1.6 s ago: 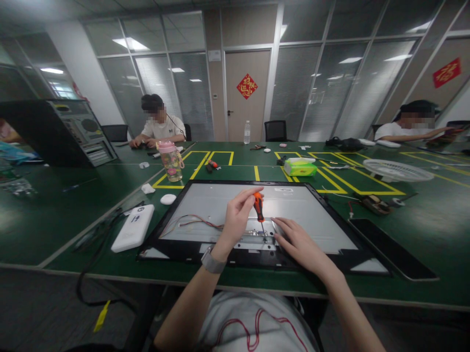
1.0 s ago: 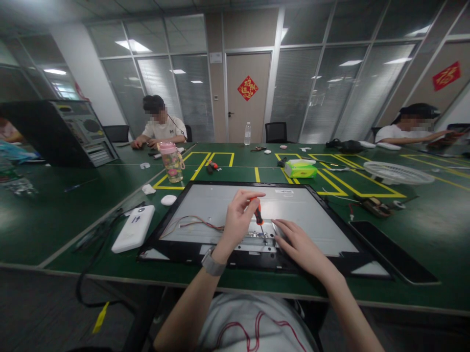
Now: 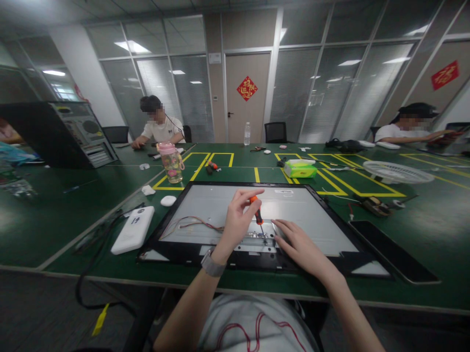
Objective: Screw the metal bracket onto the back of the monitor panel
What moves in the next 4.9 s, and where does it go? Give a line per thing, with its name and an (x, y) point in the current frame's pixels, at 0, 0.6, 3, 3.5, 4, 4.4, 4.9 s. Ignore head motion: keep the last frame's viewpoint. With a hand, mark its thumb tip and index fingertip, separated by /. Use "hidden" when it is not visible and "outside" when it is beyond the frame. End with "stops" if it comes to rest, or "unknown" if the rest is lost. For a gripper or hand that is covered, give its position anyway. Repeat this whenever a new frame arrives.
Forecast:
left hand: (257, 199)/(263, 191) (255, 198)/(263, 191) (254, 196)/(259, 191) (262, 203)/(268, 201) stops

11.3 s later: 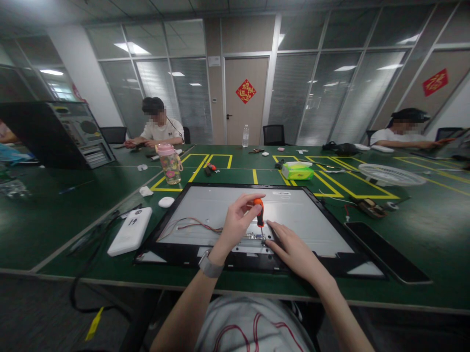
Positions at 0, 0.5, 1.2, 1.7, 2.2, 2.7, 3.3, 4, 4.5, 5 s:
left hand: (261, 206)/(265, 196) (262, 207)/(265, 200) (258, 203)/(263, 201) (258, 204)/(263, 201) (253, 200)/(262, 196) (258, 205)/(264, 197) (259, 204)/(264, 198) (253, 202)/(264, 194) stops

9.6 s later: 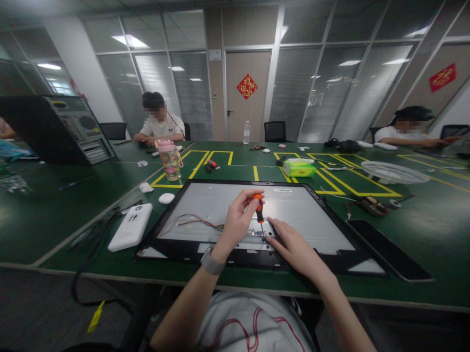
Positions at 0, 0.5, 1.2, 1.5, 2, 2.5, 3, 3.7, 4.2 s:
left hand: (258, 200)/(264, 193) (258, 199)/(267, 197) (253, 197)/(265, 196) (253, 197)/(263, 194) (254, 197)/(265, 197) (260, 201)/(267, 203) (263, 202)/(266, 201) (252, 196)/(262, 193) (253, 197)/(265, 190)

